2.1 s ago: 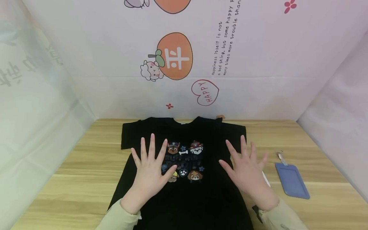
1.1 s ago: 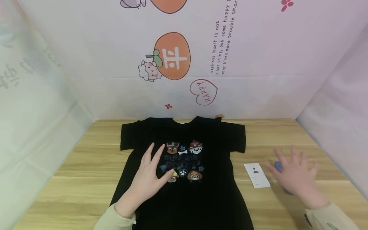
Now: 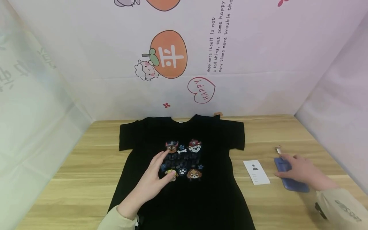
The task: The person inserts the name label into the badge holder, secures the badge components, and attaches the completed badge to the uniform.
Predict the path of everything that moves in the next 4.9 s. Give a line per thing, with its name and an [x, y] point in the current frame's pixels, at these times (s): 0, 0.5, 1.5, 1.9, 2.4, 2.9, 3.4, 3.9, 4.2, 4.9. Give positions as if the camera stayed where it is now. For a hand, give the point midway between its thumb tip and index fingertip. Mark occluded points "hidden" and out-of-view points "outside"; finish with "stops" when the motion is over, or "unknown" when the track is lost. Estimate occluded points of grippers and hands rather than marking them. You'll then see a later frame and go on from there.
blue badge holder: [291, 176] [288, 175] [291, 177] [287, 178] [274, 173] [258, 167] [239, 160] [216, 159] [208, 158] [202, 162]
metal badge pin with clear strap: [279, 151] [279, 151] [278, 153] [280, 156] [269, 150] [257, 144] [244, 138] [224, 135] [217, 135] [212, 137]
left hand: [176, 160] [182, 160] [192, 161] [195, 161] [199, 161] [199, 161] [199, 161] [200, 160] [200, 159] [197, 158]
right hand: [283, 164] [282, 164] [288, 165] [291, 166] unknown

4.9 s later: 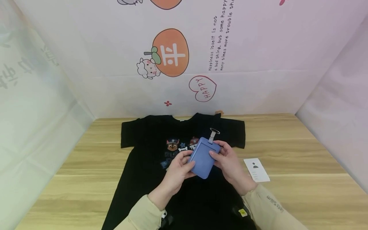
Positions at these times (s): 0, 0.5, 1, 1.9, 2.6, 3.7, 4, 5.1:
blue badge holder: [204, 158] [201, 161] [199, 163] [189, 166] [189, 173] [191, 179] [190, 177] [193, 171]
metal badge pin with clear strap: [213, 135] [212, 138] [214, 143] [208, 147] [211, 157] [209, 164] stops
left hand: [198, 156] [197, 156] [195, 158] [185, 159] [185, 166] [187, 170] [186, 169] [180, 155]
right hand: [216, 146] [214, 149] [221, 149] [229, 147] [215, 156] [217, 163] [214, 160] [207, 162]

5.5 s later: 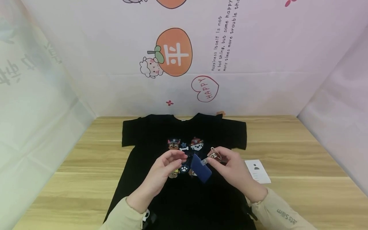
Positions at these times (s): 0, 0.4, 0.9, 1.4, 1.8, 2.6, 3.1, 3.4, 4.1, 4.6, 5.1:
blue badge holder: [201, 168] [196, 168] [194, 160] [187, 163] [186, 167] [187, 164] [191, 160] [190, 160] [189, 160] stops
metal badge pin with clear strap: [210, 158] [209, 155] [207, 155] [204, 156] [203, 161] [204, 159] [204, 157] [202, 160] [199, 164] stops
left hand: [187, 156] [191, 159] [193, 156] [192, 155] [193, 158] [194, 153] [193, 155] [196, 154] [196, 156] [190, 155] [191, 155]
right hand: [211, 158] [211, 154] [211, 154] [208, 156] [205, 160] [207, 159] [207, 156] [203, 160] [202, 168] [204, 167] [205, 166]

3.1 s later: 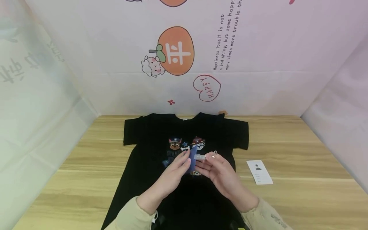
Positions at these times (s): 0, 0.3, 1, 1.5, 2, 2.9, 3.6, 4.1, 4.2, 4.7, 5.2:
blue badge holder: [192, 160] [191, 160] [190, 160] [187, 159] [188, 158] [188, 163] [190, 176] [190, 178] stops
metal badge pin with clear strap: [205, 157] [203, 160] [200, 164] [198, 163] [199, 163] [206, 161] [208, 160] [207, 159] [209, 160] [211, 160] [215, 160]
left hand: [194, 154] [197, 154] [197, 155] [191, 154] [192, 155] [195, 156] [192, 165] [194, 169] stops
right hand: [208, 157] [204, 160] [203, 168] [205, 167] [206, 166] [216, 162] [215, 157] [213, 156] [213, 156] [216, 155] [220, 154]

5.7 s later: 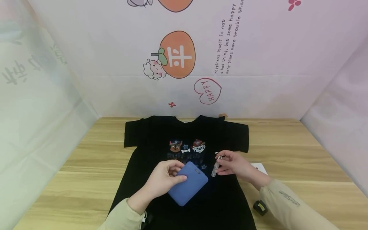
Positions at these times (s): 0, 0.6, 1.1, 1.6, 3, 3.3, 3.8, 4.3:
right hand: [220, 160] [216, 166] [216, 168] [216, 168] [220, 155] [219, 157] [218, 155] [211, 163]

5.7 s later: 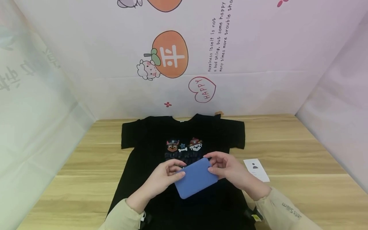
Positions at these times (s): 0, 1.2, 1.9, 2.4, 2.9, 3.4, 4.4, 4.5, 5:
blue badge holder: [196, 178] [191, 170] [192, 170] [191, 171] [189, 172] [191, 170] [194, 174] stops
left hand: [189, 169] [183, 166] [184, 166] [183, 166] [181, 167] [181, 165] [185, 169] stops
right hand: [209, 163] [209, 159] [210, 161] [209, 162] [208, 163] [211, 161] [214, 166] [214, 166] [213, 169]

